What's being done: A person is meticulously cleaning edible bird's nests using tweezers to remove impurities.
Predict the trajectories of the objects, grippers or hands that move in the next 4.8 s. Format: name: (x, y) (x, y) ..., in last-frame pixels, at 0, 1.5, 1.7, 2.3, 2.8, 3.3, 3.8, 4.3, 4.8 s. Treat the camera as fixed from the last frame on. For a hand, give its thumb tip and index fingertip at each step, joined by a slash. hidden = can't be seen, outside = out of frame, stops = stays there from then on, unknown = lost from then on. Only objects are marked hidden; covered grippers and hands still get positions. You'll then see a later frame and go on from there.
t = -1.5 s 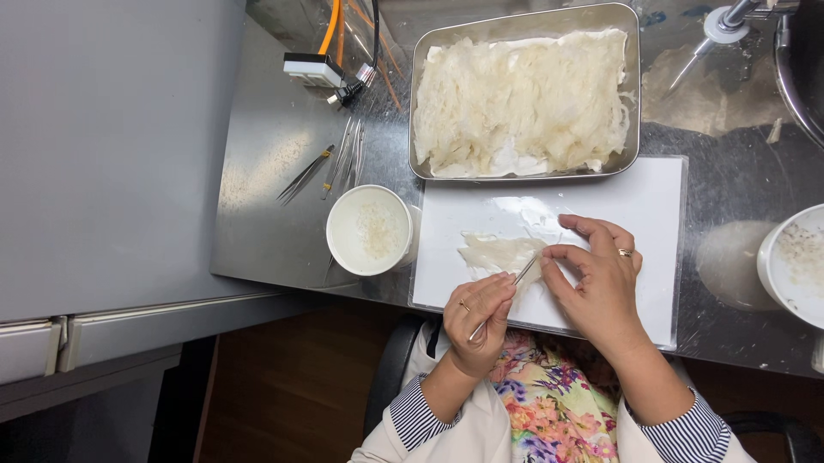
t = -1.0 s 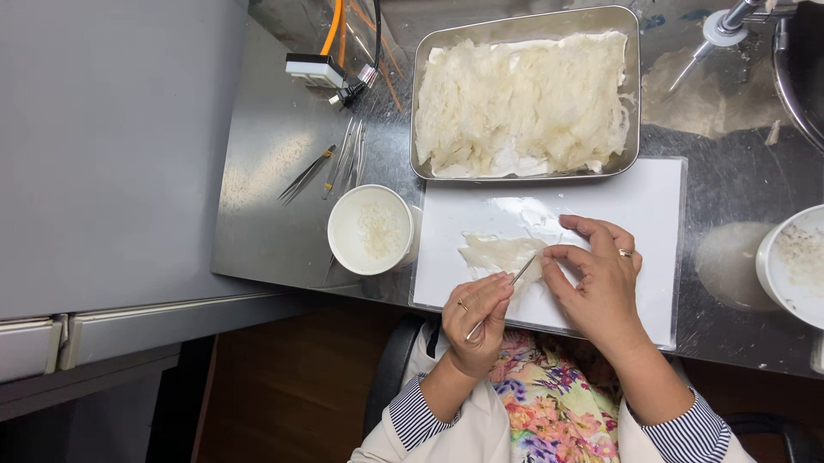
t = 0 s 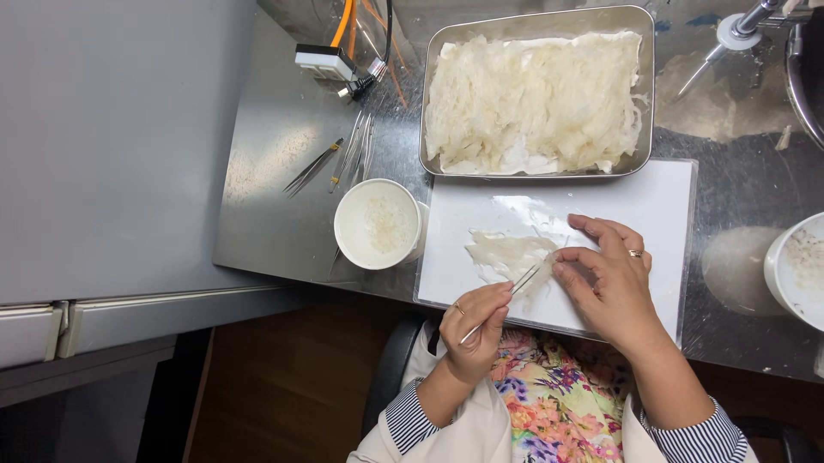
silver metal tweezers: (500, 304) (513, 298) (514, 298) (515, 298) (515, 299) (517, 298) (511, 297) (362, 294) (448, 291)
left hand: (502, 306)/(507, 297) (518, 297)/(524, 291) (519, 298)/(525, 290) (520, 298)/(526, 290) (520, 298)/(528, 292) (522, 297)/(530, 292) (515, 297)/(521, 289) (367, 288)/(363, 281) (453, 292)/(454, 281)
right hand: (557, 267)/(554, 263) (559, 267)/(558, 266) (558, 267)/(558, 267) (558, 267)/(558, 266) (559, 270)/(559, 268) (561, 269)/(559, 267) (561, 269)/(559, 269) (573, 279)/(566, 267) (551, 295)/(566, 261)

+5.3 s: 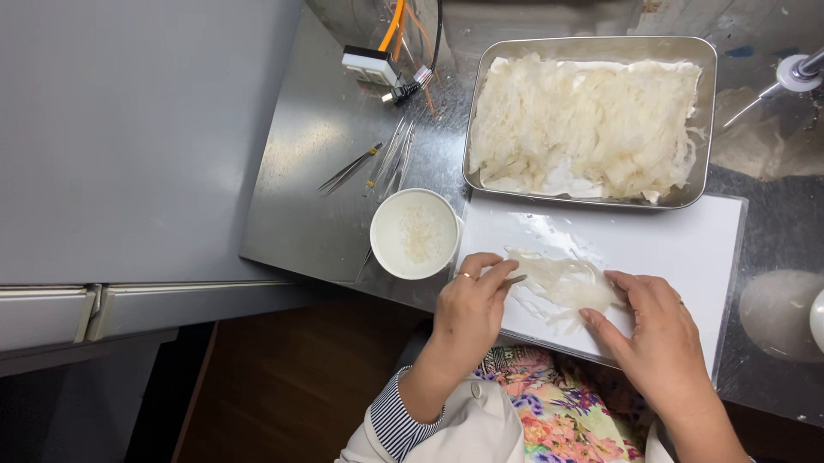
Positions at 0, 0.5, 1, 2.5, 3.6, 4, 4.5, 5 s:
silver metal tweezers: (487, 288) (504, 273) (508, 284) (523, 300) stops
left hand: (501, 289)/(514, 265) (523, 282)/(519, 269) (526, 291)/(523, 277) (528, 303)/(531, 291) (531, 296)/(536, 288) stops
right hand: (587, 315)/(610, 278) (596, 303)/(601, 285) (601, 298)/(603, 281) (570, 268)/(578, 260) stops

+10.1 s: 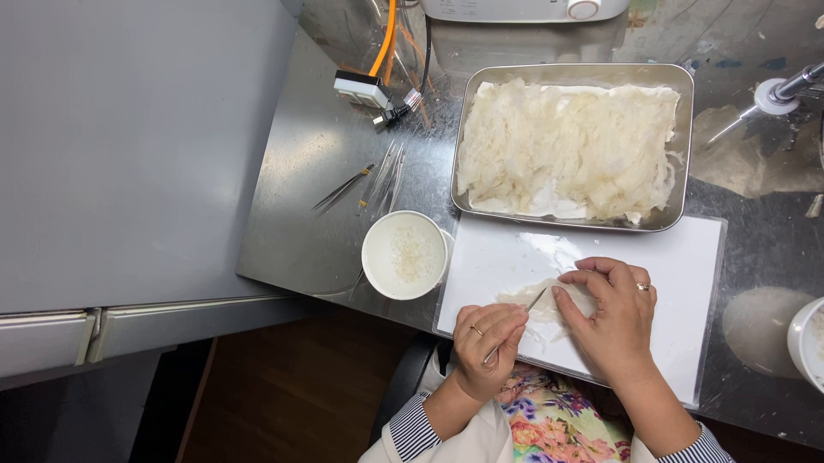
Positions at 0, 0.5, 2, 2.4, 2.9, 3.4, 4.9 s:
silver metal tweezers: (515, 325) (518, 329) (520, 329) (520, 328) (517, 328) (463, 333) (513, 326)
left hand: (520, 324)/(524, 317) (522, 329)/(528, 319) (525, 330)/(531, 322) (524, 329)/(530, 321) (521, 329)/(527, 320) (469, 335)/(471, 323) (518, 324)/(524, 316)

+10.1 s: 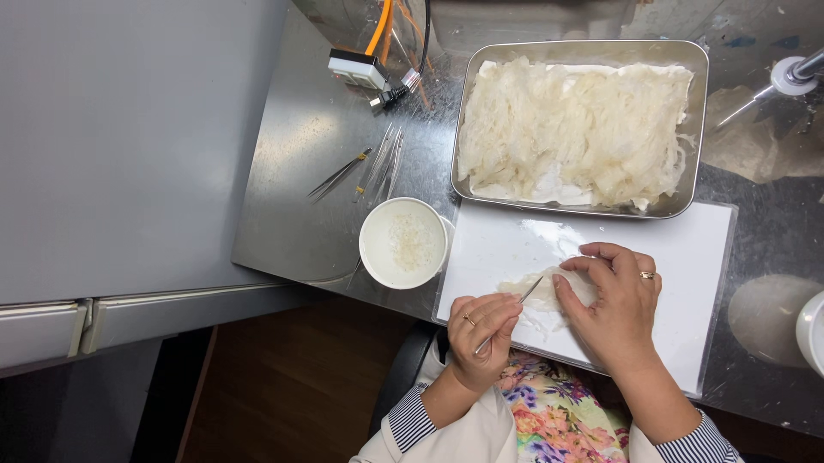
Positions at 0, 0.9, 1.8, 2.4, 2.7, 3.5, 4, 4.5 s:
silver metal tweezers: (509, 315) (406, 323) (518, 317) (507, 318) (507, 320) (510, 318) (503, 309) (513, 315)
left hand: (513, 313)/(520, 308) (414, 319)/(411, 309) (523, 316)/(530, 308) (512, 318)/(518, 310) (510, 321)/(517, 312) (513, 319)/(520, 312) (508, 309)/(512, 301) (518, 313)/(524, 305)

